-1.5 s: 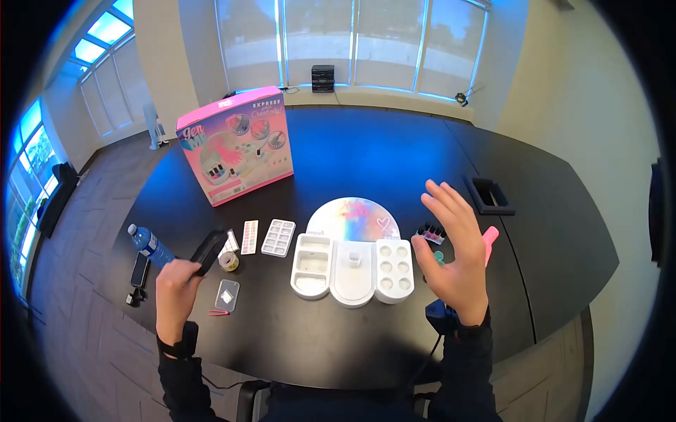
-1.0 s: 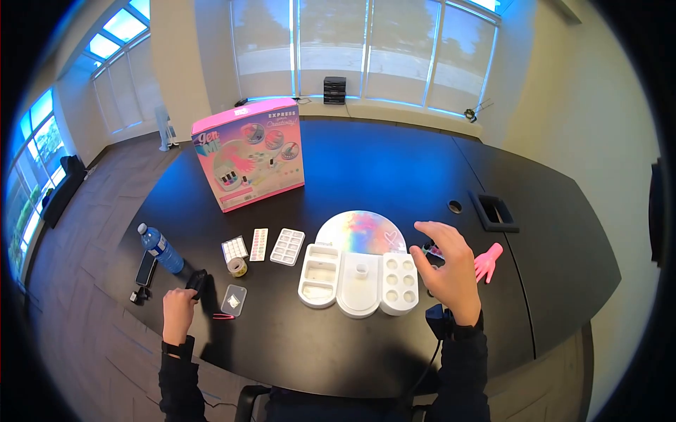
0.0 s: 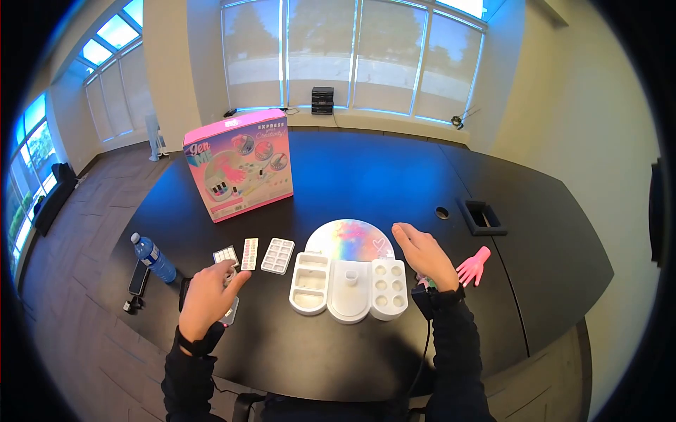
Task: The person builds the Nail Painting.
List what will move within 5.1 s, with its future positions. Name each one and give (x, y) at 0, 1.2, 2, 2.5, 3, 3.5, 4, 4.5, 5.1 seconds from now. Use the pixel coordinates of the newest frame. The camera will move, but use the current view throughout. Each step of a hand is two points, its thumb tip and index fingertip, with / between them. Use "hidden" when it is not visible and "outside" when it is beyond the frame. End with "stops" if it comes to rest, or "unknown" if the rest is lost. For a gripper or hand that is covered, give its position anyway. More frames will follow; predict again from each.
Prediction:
holographic semicircular mirror panel: (350, 241) (349, 240) (348, 236) (352, 217) (356, 228) (353, 236) (354, 240) stops
left hand: (247, 272)/(236, 263) (330, 205)/(314, 224) (316, 198)/(311, 222) (302, 191)/(307, 209) (296, 214)/(306, 221) (293, 221)/(304, 227) (296, 225)/(306, 232) (292, 226)/(305, 236) (294, 230)/(305, 236)
right hand: (394, 225)/(396, 223) (365, 217)/(384, 222) (373, 211)/(387, 219) (387, 205)/(396, 208) (403, 231)/(405, 224) (403, 240)/(403, 232) (401, 243)/(400, 238) (400, 245)/(399, 240) (397, 249)/(399, 241)

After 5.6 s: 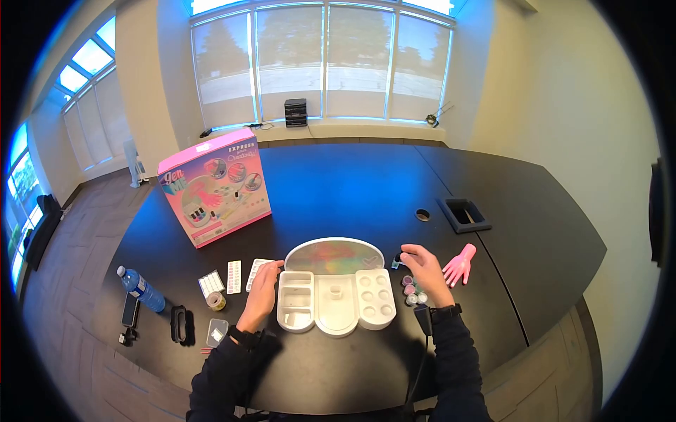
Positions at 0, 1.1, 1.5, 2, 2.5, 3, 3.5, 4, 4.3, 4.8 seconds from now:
pink practice hand: (459, 265) (461, 259) (461, 258) (453, 248) (399, 267) (366, 282) (358, 287) (346, 289) (341, 292) (337, 294)
left hand: (272, 261)/(283, 261) (294, 305)/(288, 286) (300, 309)/(292, 289) (315, 316)/(309, 292) (339, 317)/(338, 287) (352, 326)/(364, 291) (346, 323)/(352, 286) (342, 323)/(336, 284) (336, 319)/(330, 286) (327, 318)/(326, 288)
right hand: (400, 254)/(401, 246) (438, 271)/(460, 251) (441, 271)/(463, 247) (433, 266)/(463, 226) (382, 305)/(409, 241) (359, 327)/(369, 262) (353, 315)/(361, 265) (355, 298)/(350, 270) (355, 297)/(348, 274) (350, 297)/(344, 279)

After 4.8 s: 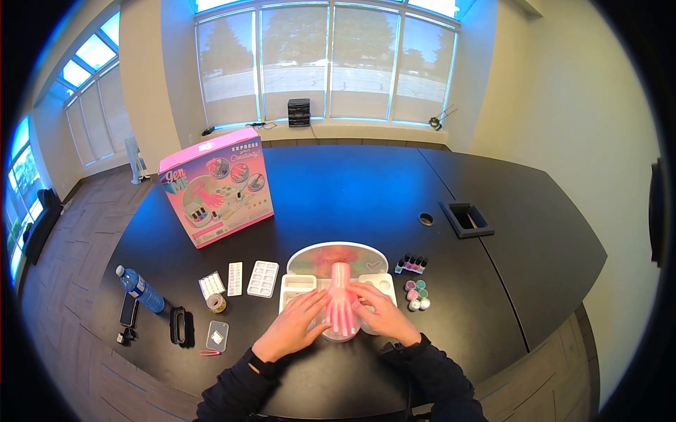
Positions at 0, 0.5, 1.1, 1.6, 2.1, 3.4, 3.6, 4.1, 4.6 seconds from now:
left hand: (330, 323)/(329, 293) (327, 323)/(327, 294) (329, 322)/(328, 293) (329, 321)/(328, 293) (329, 320)/(327, 293) (327, 323)/(325, 297) (329, 323)/(325, 295) (300, 306)/(297, 282) (266, 288)/(263, 255)
right hand: (354, 302)/(348, 284) (352, 305)/(346, 286) (349, 305)/(347, 287) (348, 305)/(346, 288) (346, 305)/(346, 288) (343, 311)/(343, 292) (343, 312)/(343, 291) (367, 302)/(368, 280) (398, 297)/(400, 280)

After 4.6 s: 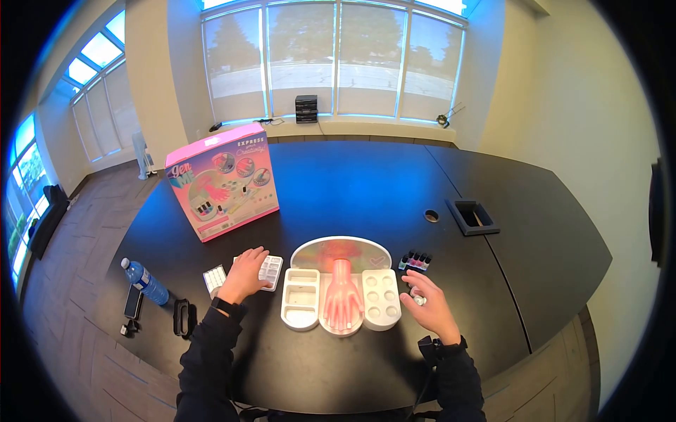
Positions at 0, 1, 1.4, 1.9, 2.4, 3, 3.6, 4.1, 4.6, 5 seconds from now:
white compartment case of nails: (269, 272) (265, 265) (263, 270) (267, 265) (299, 268) stops
left hand: (269, 282)/(267, 249) (266, 278)/(267, 243) (259, 260)/(261, 249) (260, 257)/(261, 252) (291, 263)/(292, 257) (298, 263)/(298, 258) (299, 259)/(298, 253) (299, 256)/(295, 251) (297, 257)/(293, 248) (260, 256)/(256, 234)

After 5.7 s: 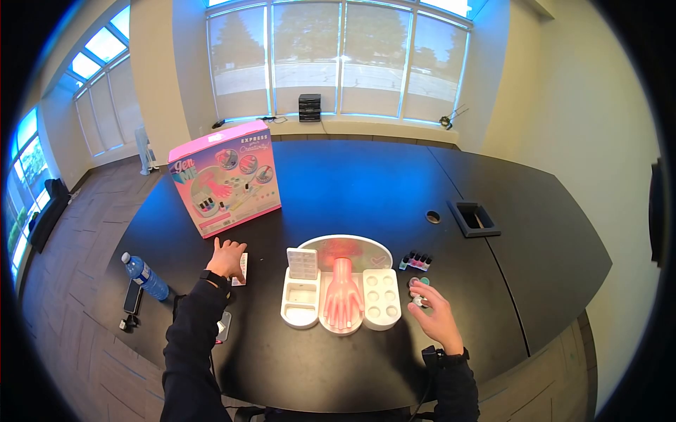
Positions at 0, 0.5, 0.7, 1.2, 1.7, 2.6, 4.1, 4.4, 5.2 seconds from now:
pink nail sticker strip: (241, 270) (241, 269) (241, 272) (241, 273) (259, 265) (298, 263) stops
left hand: (242, 283)/(243, 243) (241, 284)/(243, 243) (239, 279)/(241, 242) (234, 258)/(236, 246) (250, 257)/(249, 254) (292, 262)/(293, 259) (278, 254)/(278, 244) (238, 251)/(233, 238) (211, 283)/(208, 263)

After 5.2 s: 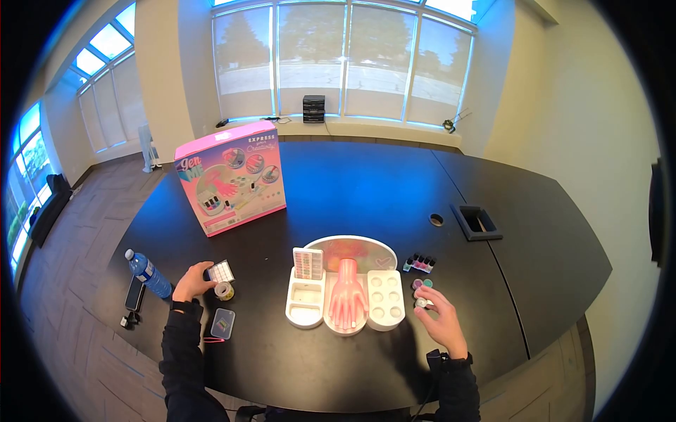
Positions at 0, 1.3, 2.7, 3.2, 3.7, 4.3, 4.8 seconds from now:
small packet of white nail tips: (220, 273) (216, 260) (310, 270) stops
left hand: (215, 282)/(212, 262) (203, 260)/(202, 252) (300, 265)/(303, 259) (302, 267)/(300, 262) (299, 267)/(296, 263) (241, 281)/(235, 271) (226, 293)/(221, 287)

